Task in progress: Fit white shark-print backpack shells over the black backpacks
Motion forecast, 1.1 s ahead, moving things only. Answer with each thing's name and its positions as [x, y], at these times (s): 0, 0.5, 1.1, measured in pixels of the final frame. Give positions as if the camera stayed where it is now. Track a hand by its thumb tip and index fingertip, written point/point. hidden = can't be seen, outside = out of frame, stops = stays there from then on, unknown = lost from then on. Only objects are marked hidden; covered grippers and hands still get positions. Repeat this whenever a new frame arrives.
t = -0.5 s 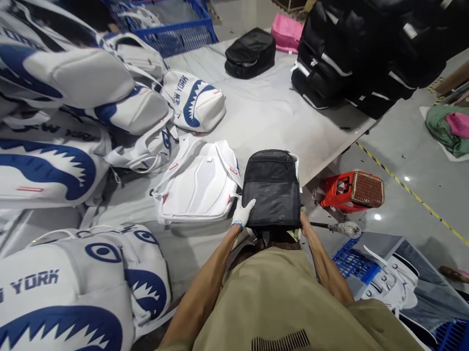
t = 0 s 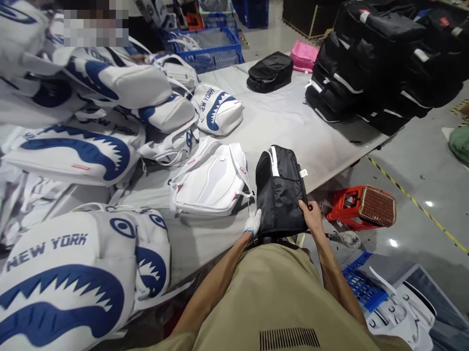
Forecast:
black inside-out backpack with white NEW YORK shell: [281, 191] [266, 197] [262, 200]
left hand: [263, 208]/[262, 208] [253, 203]/[250, 199] [251, 207]/[244, 203]
right hand: [300, 200]/[305, 207] [288, 204]/[289, 210] [281, 206]/[285, 213]

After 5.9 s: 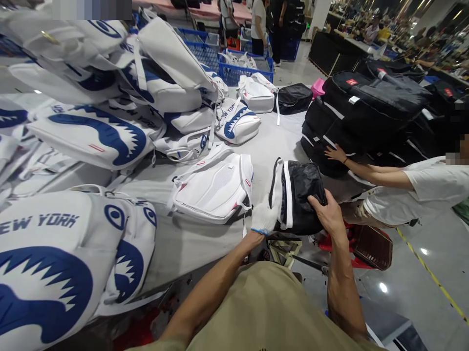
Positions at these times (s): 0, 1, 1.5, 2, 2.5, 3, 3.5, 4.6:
black inside-out backpack with white NEW YORK shell: [297, 197] [302, 199] [306, 200] [294, 205] [295, 206] [287, 222] [282, 225] [304, 295]
left hand: [278, 203]/[274, 198] [271, 219]/[265, 225] [278, 223]/[274, 230] unknown
right hand: [309, 195]/[315, 188] [336, 182]/[337, 181] [337, 183]/[337, 182] [309, 201]/[319, 182] [297, 218]/[311, 195] [315, 208]/[314, 188] [319, 205]/[318, 188] [337, 304]/[338, 284]

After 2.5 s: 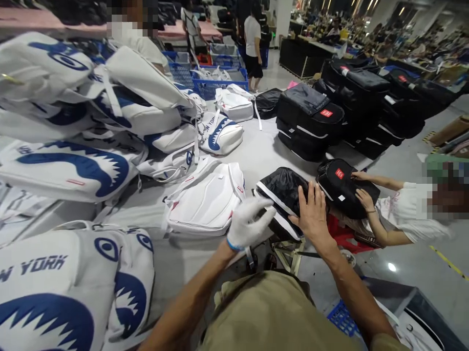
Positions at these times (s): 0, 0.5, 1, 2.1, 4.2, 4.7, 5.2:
black inside-out backpack with white NEW YORK shell: [286, 202] [283, 219] [279, 223] [308, 280] [337, 271] [333, 270] hidden
left hand: [273, 214]/[273, 213] [257, 244]/[267, 241] [248, 258]/[258, 256] [302, 257]/[319, 240] [361, 246]/[351, 251] [332, 208]/[326, 214] unknown
right hand: [291, 213]/[299, 189] [306, 201]/[302, 182] [310, 197]/[306, 182] [338, 281]/[338, 264] unknown

